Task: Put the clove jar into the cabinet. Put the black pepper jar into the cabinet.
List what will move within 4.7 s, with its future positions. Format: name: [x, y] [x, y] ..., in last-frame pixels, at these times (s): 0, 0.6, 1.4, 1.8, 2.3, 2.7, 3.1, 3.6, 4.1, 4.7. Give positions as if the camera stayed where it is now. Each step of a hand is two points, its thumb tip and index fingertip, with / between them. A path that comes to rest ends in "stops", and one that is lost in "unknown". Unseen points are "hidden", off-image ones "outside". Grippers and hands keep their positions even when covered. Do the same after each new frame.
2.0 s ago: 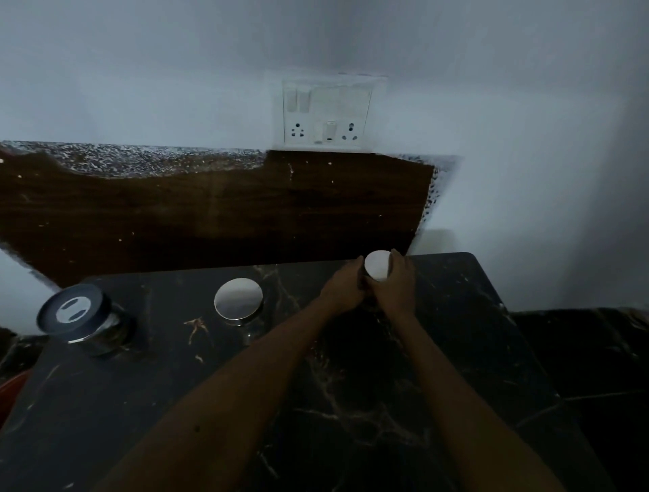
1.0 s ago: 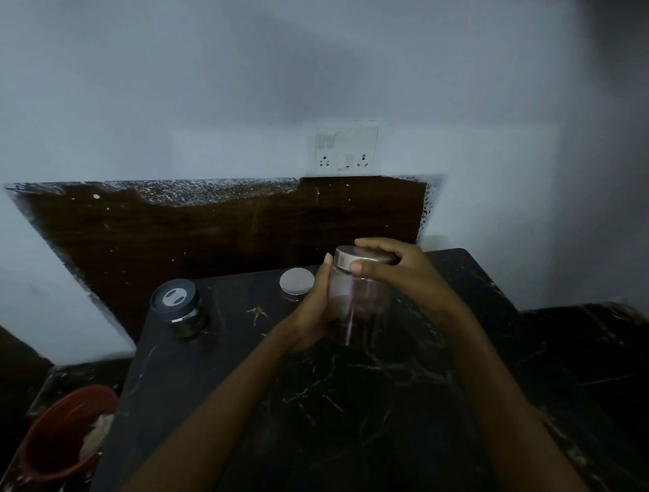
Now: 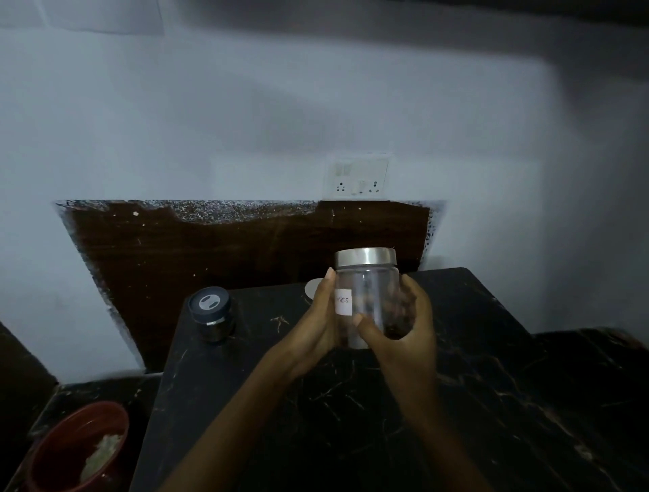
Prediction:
cloves jar with steel lid: [367, 298] [371, 305] [385, 291] [442, 199] outside outside outside outside outside outside
left hand: [332, 271]/[367, 276] [371, 285]/[372, 274] [373, 267]/[385, 262] [445, 179]/[446, 175] outside outside outside outside outside [354, 178]/[360, 181]
right hand: [355, 317]/[397, 272] [354, 338]/[402, 279] [376, 340]/[404, 267] [424, 245]/[473, 186] outside outside outside outside outside [391, 187]/[387, 177]

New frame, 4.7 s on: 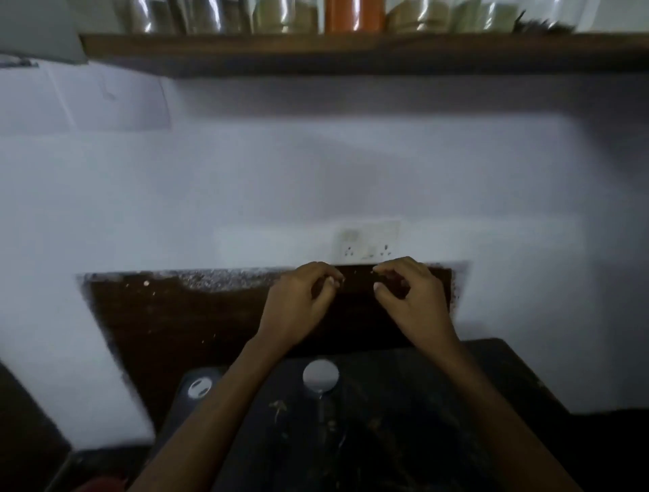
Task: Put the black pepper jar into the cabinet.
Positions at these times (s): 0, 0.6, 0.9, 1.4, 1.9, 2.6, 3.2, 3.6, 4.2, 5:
black pepper jar with steel lid: [321, 391] [321, 391] [313, 388] [318, 381] [308, 430] [316, 432] [305, 438] [311, 433] [366, 377] outside
left hand: [332, 275]/[341, 275] [294, 399]/[297, 374] [300, 400]/[301, 374] [286, 375]/[290, 362] [283, 389]/[322, 399] [296, 403]/[330, 401] [280, 397]/[326, 391] [287, 392]/[332, 389] [337, 335]/[371, 329] outside
right hand: [377, 283]/[373, 270] [324, 402]/[330, 375] [301, 399]/[327, 362] [307, 378]/[327, 354] [323, 388]/[314, 374] [299, 469]/[351, 398] [313, 465]/[321, 428] [322, 456]/[325, 421] [387, 419]/[380, 365] outside

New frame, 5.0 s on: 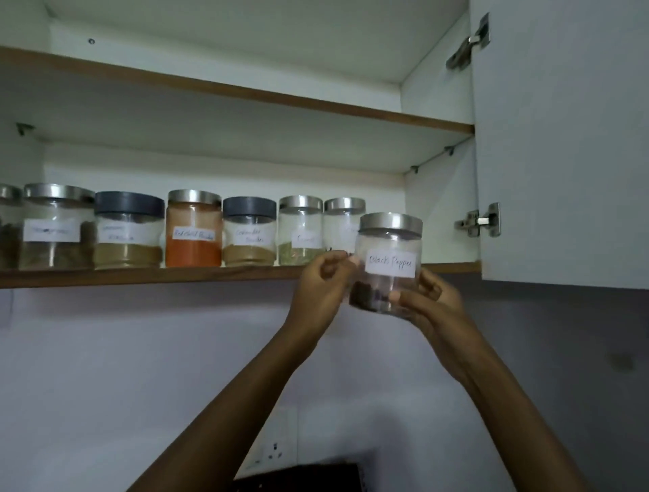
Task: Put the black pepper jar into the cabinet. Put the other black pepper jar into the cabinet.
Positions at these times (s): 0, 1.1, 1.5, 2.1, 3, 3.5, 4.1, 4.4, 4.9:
black pepper jar with steel lid: [386, 264] [388, 232] stops
left hand: [357, 257]/[350, 252] [385, 283]/[373, 252] [377, 288]/[371, 250] [322, 323]/[326, 319] outside outside outside outside outside
right hand: [385, 299]/[390, 265] [394, 253]/[385, 231] [391, 252]/[394, 222] [353, 330]/[353, 315] outside outside outside outside outside

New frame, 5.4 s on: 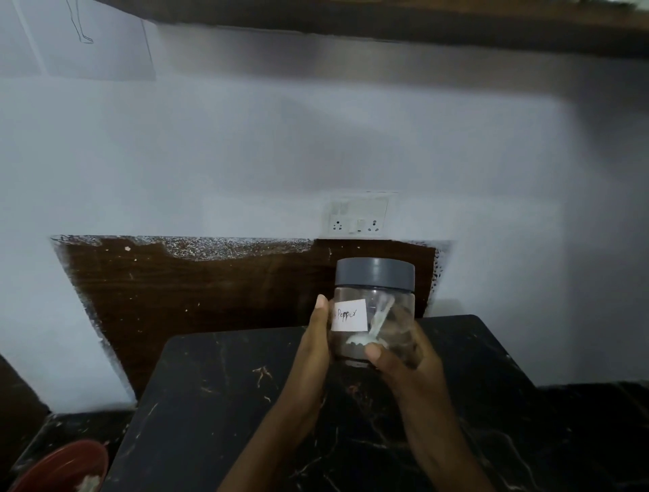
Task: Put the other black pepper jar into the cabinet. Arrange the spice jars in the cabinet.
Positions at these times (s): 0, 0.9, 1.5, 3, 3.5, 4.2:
black pepper jar with grey lid: [373, 312] [374, 303] [434, 262] outside outside outside
left hand: [327, 294]/[366, 303] [366, 327]/[363, 288] [429, 297]/[424, 249] outside outside outside
right hand: [346, 352]/[380, 303] [387, 347]/[388, 297] [441, 302]/[443, 255] outside outside outside

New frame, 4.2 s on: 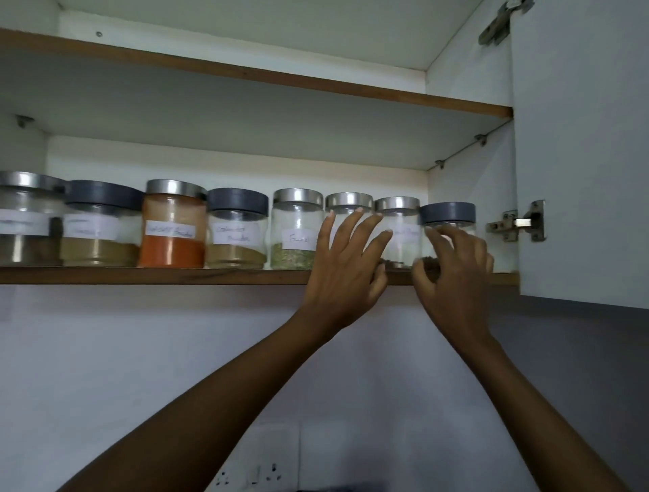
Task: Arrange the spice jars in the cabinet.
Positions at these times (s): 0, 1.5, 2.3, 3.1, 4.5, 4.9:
wide steel-lidded jar of brown whole spice: hidden outside outside [30, 234] outside outside
cinnamon jar with steel lid: hidden [18, 222] [62, 233] [95, 237] [76, 248] [76, 248]
left hand: [379, 263]/[381, 235] outside outside/[14, 190] [28, 221]/[48, 197] [1, 192]/[12, 191] outside
right hand: [419, 257]/[426, 233] [14, 248]/[13, 164] [61, 215]/[64, 200] [85, 219]/[82, 206] [49, 212]/[50, 201] [26, 220]/outside

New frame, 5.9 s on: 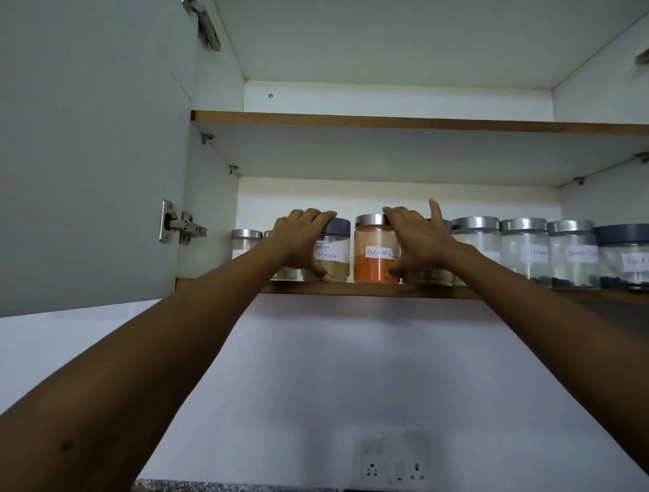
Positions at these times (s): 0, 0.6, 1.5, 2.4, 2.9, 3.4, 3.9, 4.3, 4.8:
garam masala jar with grey lid: [331, 250] [318, 250] [309, 256] stops
red chilli powder jar with steel lid: [375, 250] [360, 250] [342, 255] [341, 257] [347, 260] stops
coriander powder jar with grey lid: [431, 272] [431, 272] [431, 272] [431, 272] [431, 272] [431, 272] [431, 272] [430, 252] [418, 253]
fennel jar with steel lid: [478, 243] [478, 243] [478, 243] [478, 243] [478, 243] [478, 243] [478, 243] [477, 251] [465, 252]
left hand: [330, 278]/[332, 211] [310, 275]/[320, 217] [297, 270]/[310, 230] [302, 271]/[312, 232] [307, 246]/[309, 229] [313, 240]/[319, 237] [427, 254]/[421, 204] [440, 280]/[430, 213] [422, 280]/[419, 218]
right hand: [383, 271]/[383, 206] [362, 269]/[362, 221] [346, 271]/[343, 230] [347, 273]/[343, 235] [340, 258]/[342, 220] [376, 257]/[377, 244] [472, 244]/[474, 197] [487, 279]/[485, 209] [472, 278]/[469, 216]

